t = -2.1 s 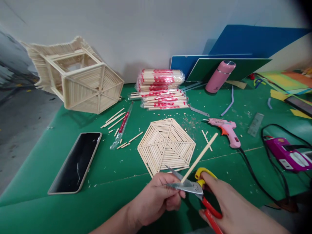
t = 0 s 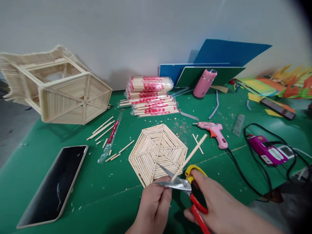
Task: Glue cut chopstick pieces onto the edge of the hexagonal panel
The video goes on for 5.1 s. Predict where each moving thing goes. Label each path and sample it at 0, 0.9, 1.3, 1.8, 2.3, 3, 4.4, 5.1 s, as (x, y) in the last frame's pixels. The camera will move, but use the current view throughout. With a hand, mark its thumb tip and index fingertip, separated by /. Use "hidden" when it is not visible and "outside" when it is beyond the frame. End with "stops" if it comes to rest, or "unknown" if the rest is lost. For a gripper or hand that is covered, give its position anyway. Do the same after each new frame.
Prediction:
scissors with red and yellow handles: (189, 189) (196, 177) (207, 143) (201, 138) stops
pink hot glue gun: (214, 131) (214, 131) (214, 131) (214, 131) (214, 131) (214, 131) (226, 126) (209, 134)
wooden chopstick piece: (181, 168) (162, 170) (152, 170) (163, 199) (166, 205) (156, 181) (144, 172) (158, 188)
left hand: (173, 186)/(177, 193) (183, 186)/(183, 202) (155, 170)/(158, 173) (156, 200)/(162, 201) (158, 210)/(161, 214) (158, 185)/(162, 190) (146, 173)/(150, 176) (156, 185)/(161, 188)
right hand: (193, 211)/(191, 189) (199, 185)/(195, 179) (206, 149)/(209, 139) (174, 203)/(167, 201) (176, 205)/(171, 206) (164, 189)/(163, 192) (224, 132)/(229, 135) (205, 144)/(206, 145)

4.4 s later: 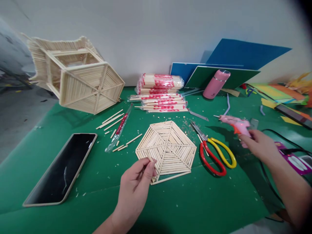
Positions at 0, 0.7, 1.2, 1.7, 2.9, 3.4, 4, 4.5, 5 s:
pink hot glue gun: (239, 126) (223, 130) (237, 126) (212, 155) hidden hidden (213, 160) (213, 160) (213, 163)
wooden chopstick piece: (152, 162) (166, 181) (161, 167) (164, 167) (163, 171) stops
left hand: (154, 164)/(157, 168) (165, 177)/(169, 181) (159, 160)/(162, 163) (165, 159)/(166, 163) (166, 163)/(167, 171) (165, 163)/(168, 171) (165, 165)/(166, 171) (166, 165)/(168, 169) (165, 164)/(167, 168)
right hand: (237, 133)/(243, 136) (218, 141)/(218, 143) (230, 137)/(229, 136) (212, 175)/(209, 174) unknown

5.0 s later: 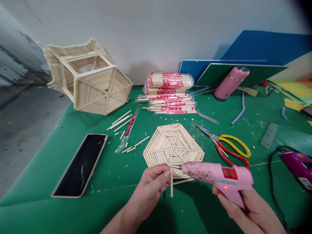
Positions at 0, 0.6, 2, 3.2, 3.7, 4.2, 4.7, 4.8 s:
pink hot glue gun: (224, 179) (222, 181) (222, 185) (222, 191) (223, 198) (223, 196) (222, 197) (223, 200)
left hand: (173, 173)/(174, 177) (171, 171)/(172, 177) (172, 171)/(170, 178) (171, 171)/(170, 171) (169, 170)/(169, 170) stops
right hand: (220, 197)/(215, 185) (221, 199)/(214, 183) (219, 203)/(212, 184) (221, 209)/(213, 191) (221, 215)/(213, 197) (222, 215)/(217, 200) (222, 217)/(217, 202) (224, 217)/(217, 203)

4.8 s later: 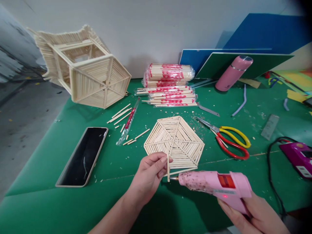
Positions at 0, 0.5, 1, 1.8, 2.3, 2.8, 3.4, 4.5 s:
pink hot glue gun: (221, 185) (222, 185) (221, 186) (209, 178) (203, 177) (203, 177) (202, 177) (211, 179)
wooden chopstick piece: (168, 168) (168, 168) (168, 168) (156, 169) stops
left hand: (169, 159)/(168, 158) (168, 159)/(168, 158) (168, 158)/(167, 158) (156, 161)/(158, 162) (157, 161)/(158, 161) stops
right hand: (222, 201)/(216, 188) (222, 201)/(216, 192) (221, 203)/(216, 194) (210, 196)/(204, 186) (206, 194)/(201, 187) (205, 194)/(201, 187) (205, 194)/(200, 185) (212, 195)/(207, 186)

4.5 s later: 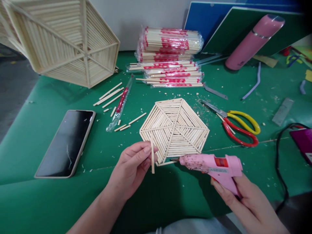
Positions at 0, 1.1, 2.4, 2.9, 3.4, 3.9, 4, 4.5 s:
pink hot glue gun: (216, 168) (249, 163) (236, 164) (230, 163) (237, 165) (230, 163) (232, 163) (234, 162)
right hand: (216, 185)/(212, 176) (244, 183)/(239, 175) (236, 184)/(235, 179) (232, 182)/(230, 177) (238, 184)/(234, 175) (234, 184)/(228, 176) (235, 184)/(231, 177) (238, 183)/(233, 173)

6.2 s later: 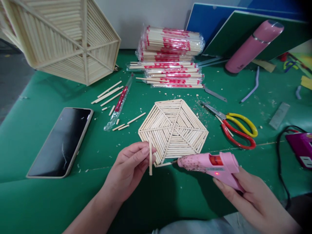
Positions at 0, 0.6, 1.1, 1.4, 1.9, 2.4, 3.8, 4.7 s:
pink hot glue gun: (213, 166) (242, 161) (256, 130) (259, 131) (258, 134) stops
wooden chopstick piece: (151, 159) (149, 157) (153, 161) (169, 158) (188, 156) (181, 157) (164, 162) (167, 162)
left hand: (151, 150)/(153, 150) (149, 148)/(152, 148) (154, 153)/(156, 155) (169, 168)/(171, 170) (177, 166)/(174, 170) (161, 160)/(164, 159) (152, 172)/(160, 166) (154, 173)/(161, 165)
right hand: (220, 184)/(218, 183) (242, 185)/(241, 181) (258, 141)/(264, 137) (246, 147)/(250, 136) (207, 156)/(201, 148) (201, 161)/(194, 152) (173, 159)/(171, 164) (177, 158)/(174, 164)

